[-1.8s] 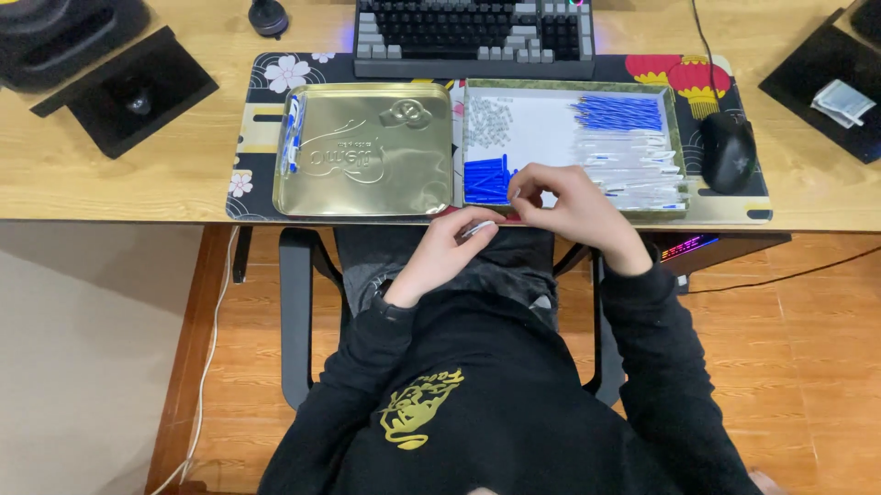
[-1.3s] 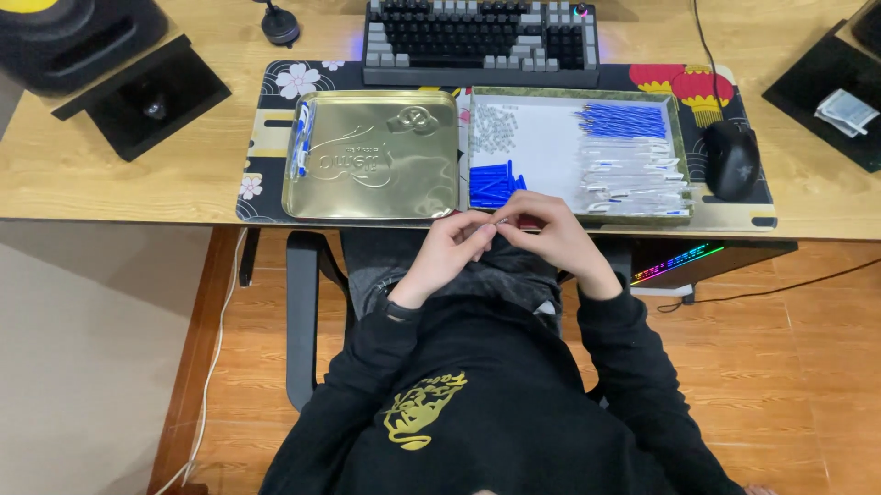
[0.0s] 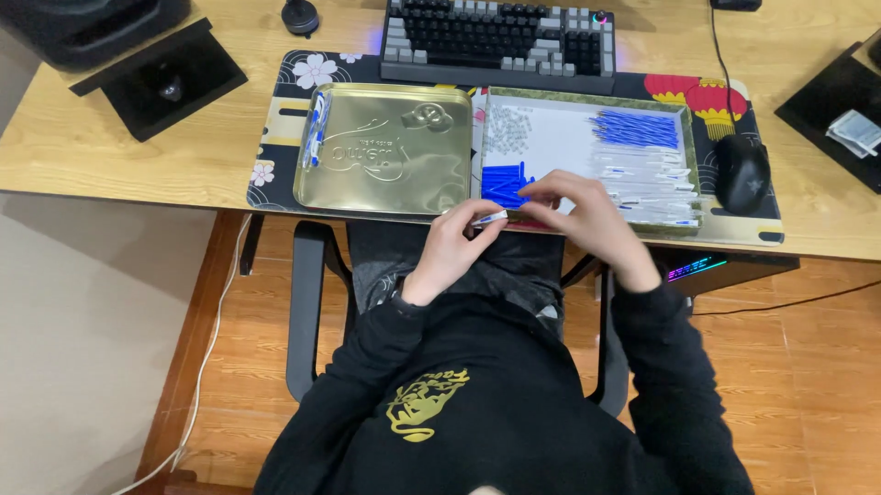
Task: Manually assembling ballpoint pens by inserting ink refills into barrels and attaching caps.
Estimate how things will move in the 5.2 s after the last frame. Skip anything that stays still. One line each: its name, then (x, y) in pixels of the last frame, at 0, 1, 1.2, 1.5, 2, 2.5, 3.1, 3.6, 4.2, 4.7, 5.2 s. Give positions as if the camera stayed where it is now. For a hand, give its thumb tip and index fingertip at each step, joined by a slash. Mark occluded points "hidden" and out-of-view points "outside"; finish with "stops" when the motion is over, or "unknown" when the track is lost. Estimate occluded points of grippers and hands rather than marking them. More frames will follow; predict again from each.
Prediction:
clear pen barrel with white clip: (486, 219) (472, 207) (466, 203) (468, 206) (482, 223) (486, 224) (491, 223) (489, 221) (449, 202) (433, 139) (452, 219)
thin blue ink refill: hidden hidden (628, 126) (601, 126) (515, 214) (510, 220) (511, 221) (515, 215) hidden hidden hidden
left hand: (500, 222)/(502, 208) (485, 209)/(489, 194) (478, 204)/(482, 189) (480, 208)/(487, 194) (498, 221)/(504, 214) (499, 223)/(505, 216) (507, 225)/(514, 216) (499, 224)/(503, 213) (466, 195)/(474, 185) (405, 106)/(397, 95) (451, 185)/(452, 170)
right hand: (523, 207)/(517, 192) (627, 134)/(628, 132) (626, 126)/(625, 120) (595, 130)/(586, 121) (522, 211)/(519, 212) (518, 222)/(517, 221) (518, 224)/(515, 221) (686, 59)/(685, 45) (636, 113)/(626, 112) (526, 169)/(521, 161) (520, 166)/(529, 164)

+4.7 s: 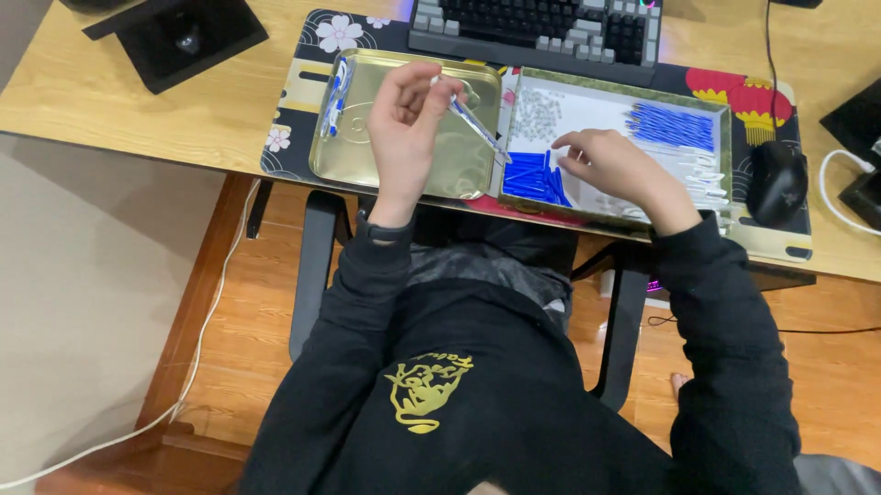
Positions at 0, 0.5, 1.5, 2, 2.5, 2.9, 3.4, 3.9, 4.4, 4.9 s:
clear pen barrel with white clip: (474, 122) (478, 208) (493, 196) (502, 210) (502, 216) (510, 214) (510, 216) (516, 220) (505, 183) (359, 48)
blue pen plunger tube: hidden (553, 171) (563, 161) (537, 201) (537, 206) (531, 208) (526, 214) (529, 220) hidden hidden
left hand: (448, 84)/(439, 70) (482, 172)/(484, 156) (512, 194)/(517, 189) (526, 211)/(530, 198) (527, 213)/(531, 201) (527, 216)/(532, 203) (530, 224)/(525, 189) (537, 232)/(535, 194) (504, 190)/(509, 180) (362, 60)/(357, 41)
right hand: (559, 161)/(553, 151) (551, 156)/(559, 155) (567, 158)/(563, 146) (555, 198)/(553, 185) (551, 204)/(554, 191) (538, 211)/(542, 201) (531, 219)/(522, 210) (530, 224)/(525, 210) (560, 210)/(557, 184) (587, 198)/(574, 188)

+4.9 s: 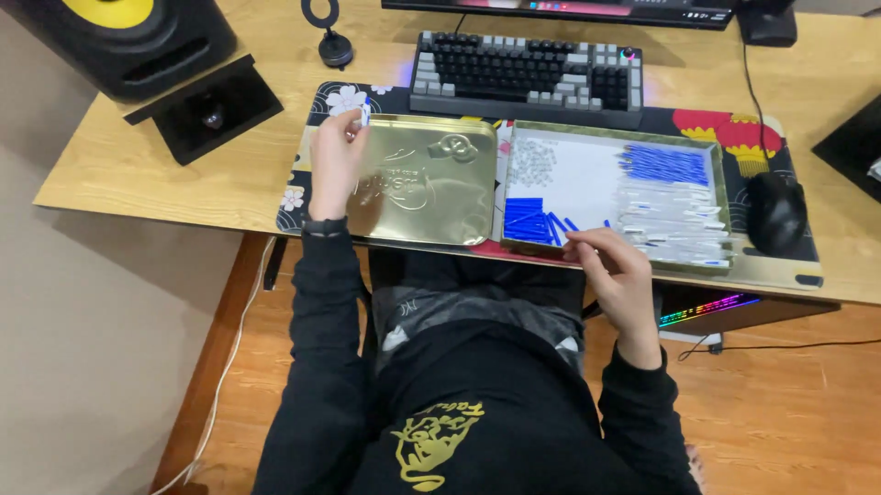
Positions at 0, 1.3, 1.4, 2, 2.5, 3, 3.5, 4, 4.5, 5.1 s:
clear pen barrel with white clip: (362, 118) (362, 130) (363, 129) (362, 157) stops
clear pen barrel with white clip: hidden hidden hidden hidden hidden (674, 220) (543, 240) (486, 192) (507, 207) (511, 223)
left hand: (366, 128)/(360, 111) (360, 142)/(356, 134) (359, 143)/(357, 134) (435, 179)/(436, 168) (462, 202)/(467, 193) (471, 212)/(479, 204) (545, 250)/(553, 214) (459, 211)/(472, 199) (500, 243)/(513, 217) (505, 246)/(518, 230)
right hand: (580, 242)/(567, 233) (602, 249)/(588, 242) (631, 247)/(616, 240) (667, 247)/(670, 226) (673, 228)/(675, 210) (678, 226)/(679, 220) (578, 256)/(563, 242) (568, 177)/(562, 172) (559, 165)/(561, 170) (571, 177)/(567, 166)

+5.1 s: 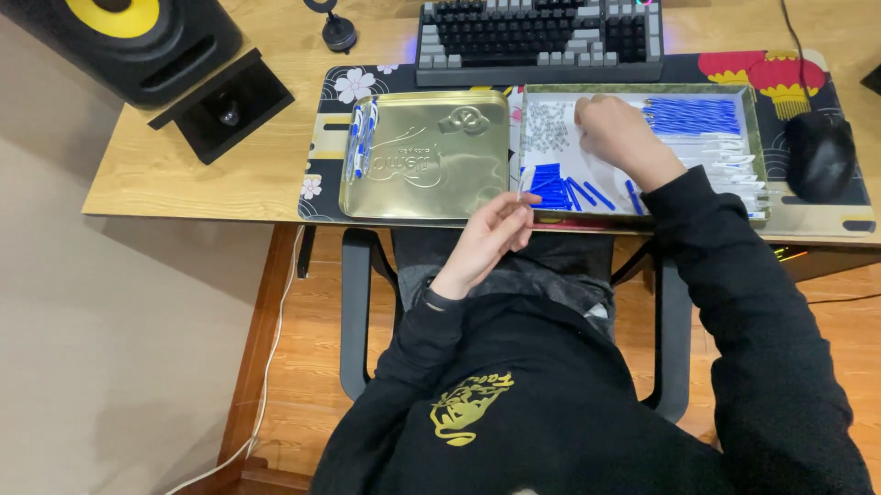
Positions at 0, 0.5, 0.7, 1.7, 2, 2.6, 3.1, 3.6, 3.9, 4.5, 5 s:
clear pen barrel with white clip: (524, 188) (537, 199) (542, 206) (543, 208) (546, 210) (538, 204) (521, 220) (527, 231) (543, 234) (527, 226) (528, 228)
thin blue ink refill: hidden hidden hidden hidden hidden (674, 116) (578, 208) (564, 223) (568, 229) hidden hidden
left hand: (520, 213)/(533, 195) (531, 215)/(537, 196) (536, 220)/(540, 199) (535, 220)/(539, 202) (539, 222)/(543, 206) (534, 219)/(535, 201) (535, 221)/(540, 213) (544, 229)/(547, 225) (553, 239)/(554, 224) (542, 228)/(547, 217) (545, 230)/(550, 218)
right hand: (589, 137)/(585, 126) (565, 185)/(558, 173) (556, 209)/(552, 196) (604, 166)/(598, 152) (668, 130)/(678, 116) (676, 117)/(680, 110) (595, 215)/(583, 210) (588, 227)/(579, 225) (578, 238)/(564, 226) (809, 125)/(832, 107) (803, 127)/(832, 105)

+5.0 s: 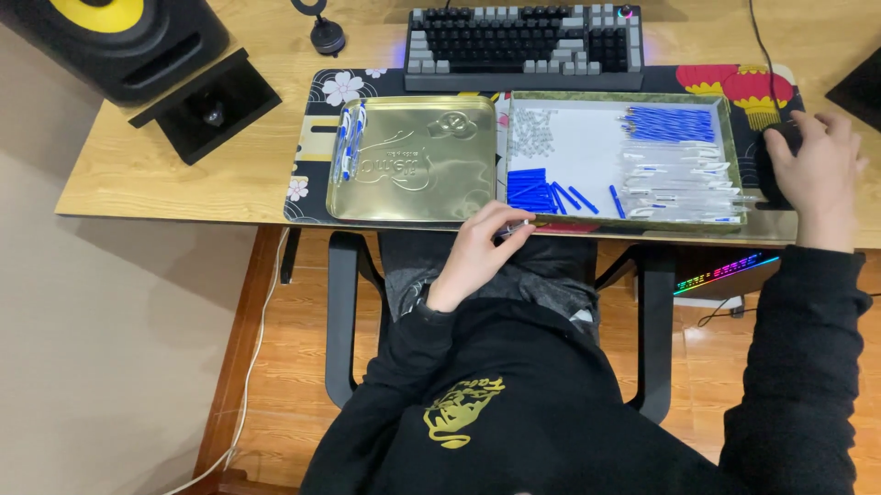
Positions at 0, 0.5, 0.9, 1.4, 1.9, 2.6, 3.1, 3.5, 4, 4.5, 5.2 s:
clear pen barrel with white clip: (512, 228) (505, 221) (484, 212) (484, 212) (488, 213) (492, 216) (500, 222) (505, 222) (500, 226) (504, 221) (494, 212)
blue pen plunger tube: (584, 199) (584, 199) (584, 199) (584, 199) (568, 204) (561, 198) (553, 168) (535, 184) (505, 210) (520, 211) (536, 201)
left hand: (529, 230)/(534, 218) (520, 220)/(527, 206) (503, 211)/(501, 203) (503, 212)/(503, 203) (506, 213)/(508, 203) (510, 216)/(509, 203) (515, 222)/(516, 206) (521, 222)/(528, 212) (520, 222)/(526, 213) (518, 222)/(523, 212) (505, 214)/(502, 184)
right hand: (771, 134)/(797, 114) (706, 130)/(709, 119) (618, 171)/(620, 171) (595, 180)/(608, 177) (573, 201)/(585, 204) (565, 208)/(578, 196) (574, 175)/(560, 157) (551, 195)/(521, 181) (535, 206)/(539, 188) (536, 216)/(547, 195) (556, 196)/(572, 184)

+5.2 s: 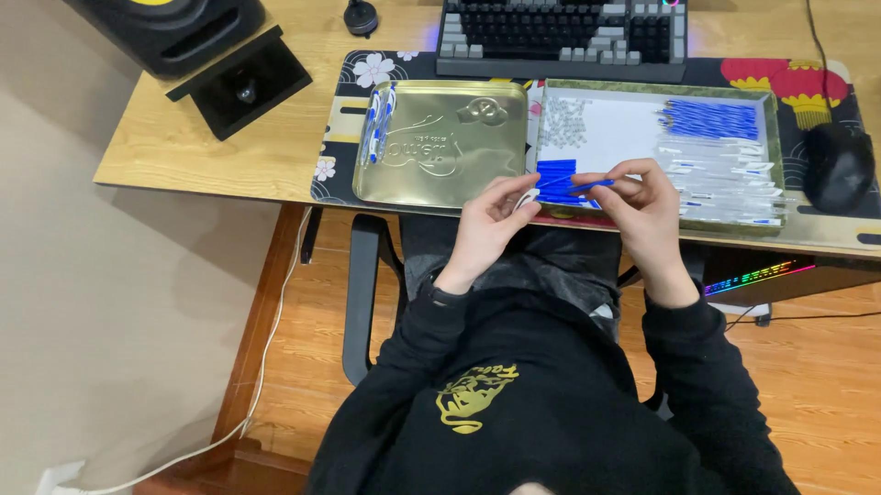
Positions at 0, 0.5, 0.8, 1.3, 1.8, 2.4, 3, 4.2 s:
clear pen barrel with white clip: (526, 201) (530, 208) (531, 214) (535, 218) (542, 219) (561, 212) (561, 209) (411, 101)
blue pen plunger tube: (591, 186) (575, 195) (565, 203) (570, 209) (564, 214) (589, 214) (588, 209) hidden
left hand: (537, 203)/(536, 173) (547, 213)/(549, 190) (552, 213)/(554, 199) (556, 218)/(560, 205) (560, 223)/(560, 197) (543, 212)/(552, 203) (545, 214)/(560, 200) (407, 113)/(407, 92)
right hand: (591, 188)/(609, 177) (579, 196)/(590, 182) (571, 205)/(577, 193) (586, 207)/(593, 198) (561, 218)/(567, 212) (593, 213)/(572, 196) (605, 215)/(575, 192) (726, 225)/(697, 224)

